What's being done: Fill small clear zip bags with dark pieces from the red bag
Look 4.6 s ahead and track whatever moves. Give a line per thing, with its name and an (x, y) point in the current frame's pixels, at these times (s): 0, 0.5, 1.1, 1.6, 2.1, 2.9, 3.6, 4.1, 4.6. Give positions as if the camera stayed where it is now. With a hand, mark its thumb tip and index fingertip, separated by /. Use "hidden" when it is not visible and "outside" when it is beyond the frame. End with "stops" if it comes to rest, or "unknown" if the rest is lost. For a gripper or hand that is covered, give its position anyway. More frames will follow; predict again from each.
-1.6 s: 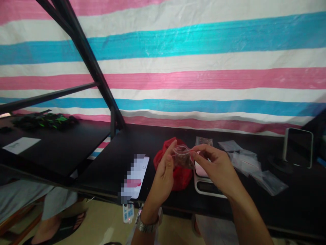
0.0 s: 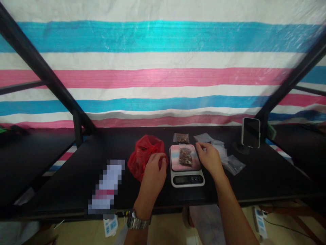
small clear zip bag of dark pieces: (186, 157) (186, 157) (187, 157) (174, 152) (151, 164) (143, 162) stops
left hand: (163, 158)/(167, 156) (151, 154)/(157, 153) (147, 155)/(152, 154) (130, 160)/(133, 155) (138, 164)/(145, 158) (138, 163)/(142, 160) (136, 161)/(143, 156) (138, 162)/(143, 158) (137, 163)/(143, 160)
right hand: (197, 144)/(194, 145) (213, 142)/(209, 142) (193, 145)/(191, 147) (180, 140)/(180, 142) (155, 149)/(152, 151) (143, 148)/(142, 153) (138, 149)/(140, 161) (139, 148)/(142, 161) (139, 150)/(139, 158)

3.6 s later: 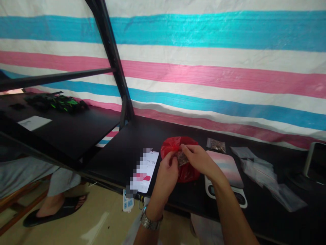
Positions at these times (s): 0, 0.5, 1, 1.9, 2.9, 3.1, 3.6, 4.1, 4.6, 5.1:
small clear zip bag of dark pieces: (182, 159) (182, 158) (182, 160) (186, 158) (225, 164) (222, 164) stops
left hand: (175, 156)/(181, 153) (176, 157)/(180, 154) (175, 158)/(180, 156) (179, 153)/(182, 150) (212, 156)/(211, 150) (207, 152)/(208, 149) (197, 184)/(199, 189) (192, 182)/(195, 187) (199, 184)/(201, 184) (178, 156)/(177, 151)
right hand: (180, 145)/(178, 156) (181, 144)/(179, 157) (181, 145)/(177, 153) (189, 151)/(187, 150) (235, 156)/(230, 158) (236, 160)/(232, 160) (268, 162)/(259, 158) (262, 160)/(253, 156) (256, 158)/(247, 155) (245, 158)/(237, 157)

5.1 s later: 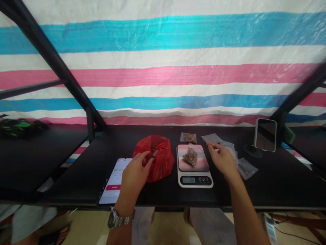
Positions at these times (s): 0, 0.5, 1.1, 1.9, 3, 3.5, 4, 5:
small clear zip bag of dark pieces: (191, 157) (190, 156) (160, 161) (153, 165) (147, 158) (160, 154) (192, 159) (192, 159)
left hand: (149, 157)/(150, 153) (165, 154)/(168, 151) (156, 152)/(160, 158) (152, 163)/(159, 161) (146, 161)/(147, 151) (154, 157)/(159, 153) (156, 155)/(163, 154) (168, 158)/(174, 158)
right hand: (208, 145)/(204, 145) (197, 146)/(197, 149) (158, 146)/(160, 145) (148, 155)/(147, 158) (154, 150)/(157, 147) (172, 144)/(175, 140) (201, 149)/(201, 145) (212, 145)/(208, 145)

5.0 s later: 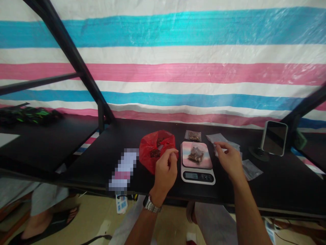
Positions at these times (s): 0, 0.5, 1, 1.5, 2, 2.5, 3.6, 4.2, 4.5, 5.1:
small clear zip bag of dark pieces: (196, 155) (196, 155) (196, 155) (196, 155) (196, 154) (183, 160) (168, 155) (172, 156) (180, 157) (179, 136)
left hand: (172, 153)/(178, 153) (172, 153)/(178, 153) (172, 153)/(177, 152) (171, 153)/(176, 153) (171, 153)/(176, 153) (180, 153)/(181, 152) (166, 151)/(168, 154) (168, 151)/(170, 157) (170, 151)/(177, 152) (163, 151)/(172, 153)
right hand: (216, 144)/(213, 144) (217, 145)/(214, 144) (217, 145)/(214, 145) (217, 145)/(213, 145) (205, 146)/(203, 147) (190, 149)/(190, 152) (170, 146)/(174, 146) (168, 150)/(171, 143) (178, 145)/(184, 138) (186, 128)/(184, 128)

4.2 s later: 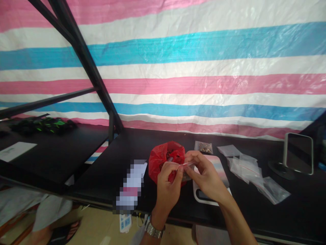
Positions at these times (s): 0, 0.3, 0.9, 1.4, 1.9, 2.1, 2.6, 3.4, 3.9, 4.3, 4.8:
small clear zip bag of dark pieces: (185, 171) (194, 173) (190, 148) stops
small clear zip bag: hidden hidden hidden (238, 167) (212, 159) (200, 179) (190, 181) (185, 174) (191, 175) (188, 172) (157, 165)
left hand: (181, 166)/(183, 172) (183, 166)/(190, 167) (175, 166)/(184, 168) (176, 168)/(183, 172) (204, 177)/(201, 164) (204, 177)/(200, 160) (200, 182)/(195, 170) (193, 180)/(185, 161) (194, 175)/(190, 159) (193, 174)/(185, 157) (159, 162)/(161, 157)
right hand: (182, 165)/(184, 158) (192, 160)/(197, 152) (197, 140)/(195, 140) (238, 162)/(239, 159) (217, 158)/(213, 157) (197, 168)/(200, 172) (191, 174)/(193, 179) (187, 171)/(190, 174) (192, 172)/(191, 180) (192, 170)/(192, 175) (178, 158)/(173, 158)

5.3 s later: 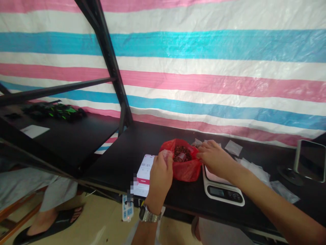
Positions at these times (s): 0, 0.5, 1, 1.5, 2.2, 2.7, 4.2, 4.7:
small clear zip bag: (167, 156) (159, 154) (163, 159) (162, 158) (164, 154) (183, 159) (176, 158) (171, 157)
small clear plastic scoop cup: (182, 157) (184, 158) (186, 159) (188, 160) (184, 158) (195, 146) hidden hidden
left hand: (169, 154)/(169, 154) (160, 149)/(163, 154) (162, 148)/(166, 155) (160, 146)/(165, 151) (168, 149)/(166, 147) (186, 159)/(185, 148) (182, 157)/(173, 143) (177, 151)/(173, 148)
right hand: (204, 158)/(200, 162) (185, 155)/(185, 157) (187, 163)/(185, 158) (188, 160)/(188, 158) (185, 157)/(185, 158) (196, 145)/(196, 146) (190, 158)/(187, 154) (181, 153)/(181, 149)

